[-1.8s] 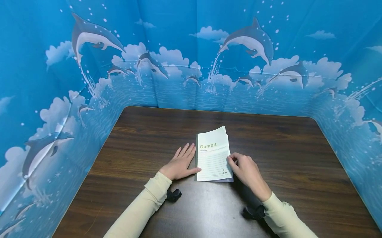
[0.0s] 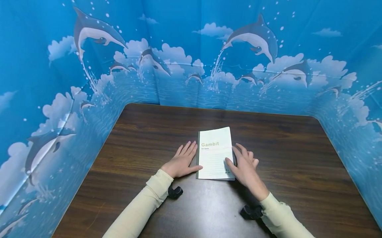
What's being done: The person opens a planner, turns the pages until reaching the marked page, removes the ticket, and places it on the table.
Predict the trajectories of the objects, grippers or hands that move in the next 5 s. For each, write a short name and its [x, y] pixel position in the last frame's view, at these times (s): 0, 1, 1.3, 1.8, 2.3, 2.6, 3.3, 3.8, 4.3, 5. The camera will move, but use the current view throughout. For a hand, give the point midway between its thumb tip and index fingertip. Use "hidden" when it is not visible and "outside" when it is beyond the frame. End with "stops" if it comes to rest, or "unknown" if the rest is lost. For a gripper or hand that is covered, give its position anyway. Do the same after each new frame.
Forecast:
white Gambit planner notebook: [215, 154] [212, 154] [213, 154] [212, 154] [206, 153] [201, 152] [196, 153] stops
left hand: [195, 156] [191, 152] [191, 153] [191, 152] [173, 148] [162, 146] [159, 145] [160, 152] stops
right hand: [225, 153] [208, 153] [204, 157] [198, 163] [189, 172] [186, 176] [185, 179] [186, 179] [207, 157] [222, 150]

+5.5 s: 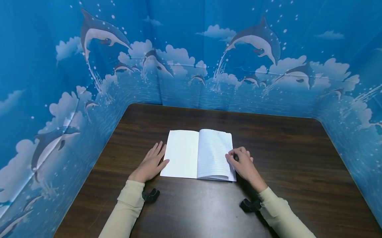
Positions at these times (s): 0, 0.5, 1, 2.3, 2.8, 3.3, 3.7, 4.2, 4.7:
right hand: [223, 156] [222, 156] [219, 152] [192, 145] [187, 145] [186, 144] [185, 145] [180, 155] [183, 159]

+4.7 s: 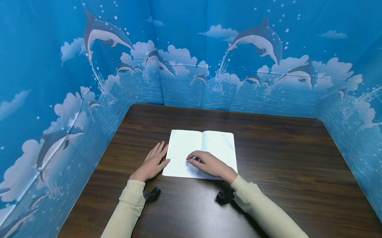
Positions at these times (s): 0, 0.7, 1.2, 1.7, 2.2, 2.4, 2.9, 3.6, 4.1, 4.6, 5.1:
right hand: [185, 159] [229, 152] [229, 155] [229, 153] [229, 149] [229, 148] [226, 145] [218, 141] [214, 139] [208, 138] [202, 138]

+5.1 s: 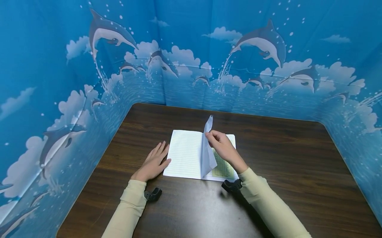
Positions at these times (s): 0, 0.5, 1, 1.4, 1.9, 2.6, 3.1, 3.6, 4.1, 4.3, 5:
right hand: [204, 139] [210, 138] [216, 139] [215, 140] [223, 146] [214, 145] [201, 148] [194, 156] [190, 162] [188, 166] [201, 155]

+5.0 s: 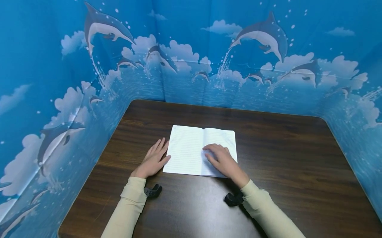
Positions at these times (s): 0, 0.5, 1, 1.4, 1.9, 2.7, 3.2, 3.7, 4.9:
right hand: [201, 152] [230, 148] [230, 151] [231, 151] [228, 145] [218, 139] [208, 138] [199, 148] [189, 164]

